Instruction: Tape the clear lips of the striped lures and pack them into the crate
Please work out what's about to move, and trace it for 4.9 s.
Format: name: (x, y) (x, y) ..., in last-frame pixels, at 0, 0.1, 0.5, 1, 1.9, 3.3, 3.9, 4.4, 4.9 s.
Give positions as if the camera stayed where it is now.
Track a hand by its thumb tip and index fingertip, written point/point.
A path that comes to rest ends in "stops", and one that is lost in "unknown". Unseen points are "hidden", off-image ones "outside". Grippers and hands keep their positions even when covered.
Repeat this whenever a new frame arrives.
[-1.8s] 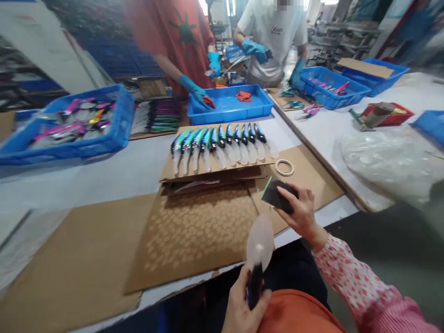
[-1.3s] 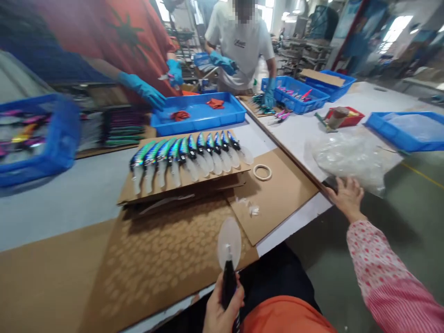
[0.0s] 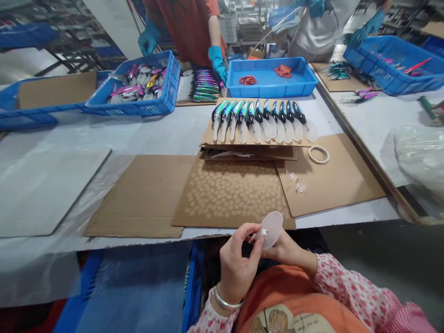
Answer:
dark lure with clear lip: (258, 240) (259, 240) (259, 243) (260, 249) (256, 251) (253, 254) (251, 255) stops
left hand: (259, 238)/(257, 228) (259, 239)/(259, 228) (260, 243)/(261, 233) (260, 244)/(254, 233) (254, 248)/(255, 242) (248, 254)/(250, 244) (246, 255)/(244, 244) (247, 256)/(246, 246) (247, 257)/(248, 248)
right hand: (256, 257)/(249, 242) (256, 257)/(250, 243) (255, 264)/(252, 251) (257, 274)/(256, 260) (254, 277)/(255, 267) (253, 281)/(249, 267) (251, 282)/(248, 270) (251, 280)/(251, 271) (249, 282)/(251, 276)

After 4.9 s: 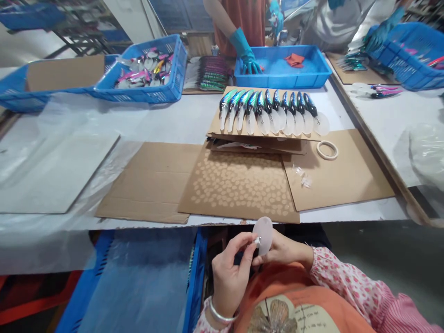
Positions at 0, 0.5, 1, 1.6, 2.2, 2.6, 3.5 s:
dark lure with clear lip: (255, 245) (253, 246) (247, 250) (143, 281) hidden hidden hidden
left hand: (251, 245)/(252, 237) (251, 242)/(248, 236) (245, 252)/(247, 247) (151, 292)/(154, 283) unknown
right hand: (253, 269)/(254, 264) (254, 271)/(253, 262) (248, 273)/(249, 265) (227, 257)/(223, 246) (274, 205)/(280, 220) (311, 154)/(311, 160) (311, 98)/(308, 100)

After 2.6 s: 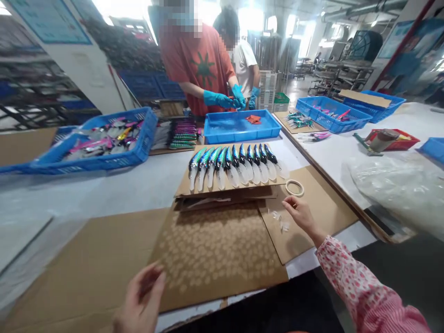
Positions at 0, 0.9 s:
right hand: (282, 201)/(284, 205) (271, 151)/(270, 152)

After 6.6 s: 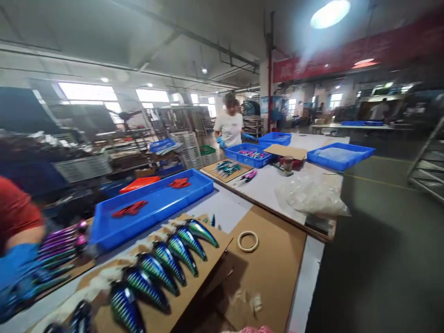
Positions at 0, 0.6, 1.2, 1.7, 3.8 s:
masking tape roll: (248, 241) (248, 241) (248, 241) (252, 246) (267, 273)

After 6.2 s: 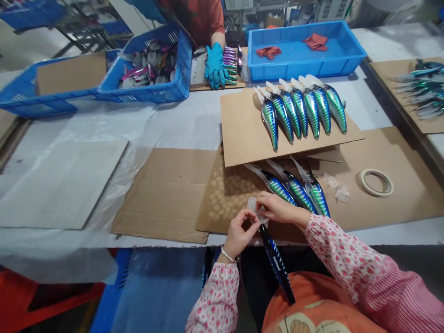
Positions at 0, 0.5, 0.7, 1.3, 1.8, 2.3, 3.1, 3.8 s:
left hand: (260, 223)/(256, 218) (257, 217)/(255, 216) (256, 214)/(255, 213) (256, 214)/(254, 207) (254, 214)/(255, 211) (255, 214)/(256, 215) (256, 216)/(255, 213) (281, 243)/(264, 221)
right hand: (262, 212)/(258, 212) (260, 211)/(259, 212) (260, 209)/(259, 210) (263, 212)/(259, 211) (260, 212)/(257, 214) (262, 212)/(261, 215) (262, 213)/(261, 216) (288, 204)/(283, 192)

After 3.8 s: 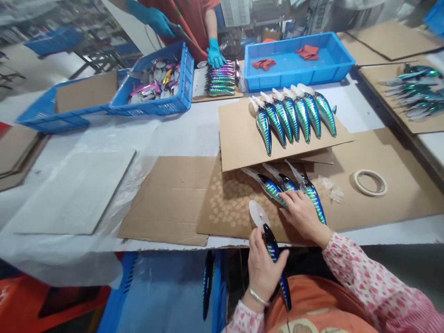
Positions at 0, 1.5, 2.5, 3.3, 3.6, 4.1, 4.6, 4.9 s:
blue-green striped lure: (275, 254) (210, 220) stops
blue-green striped lure: (275, 192) (284, 217) (284, 217) (288, 251) (286, 255) (284, 257) stops
masking tape roll: (368, 183) (331, 215) (337, 211) (367, 183) stops
left hand: (277, 244)/(260, 222) (323, 226)/(319, 206) (313, 238)/(315, 242) (267, 207)/(264, 208) (268, 220)/(265, 219) (266, 214)/(267, 214) (264, 213)/(265, 211) (264, 213)/(264, 210)
right hand: (283, 205)/(277, 194) (342, 234)/(337, 231) (341, 215)/(333, 216) (282, 213)/(276, 210) (273, 215)/(272, 215) (269, 210)/(270, 214) (269, 214)/(271, 215) (270, 213)/(269, 214)

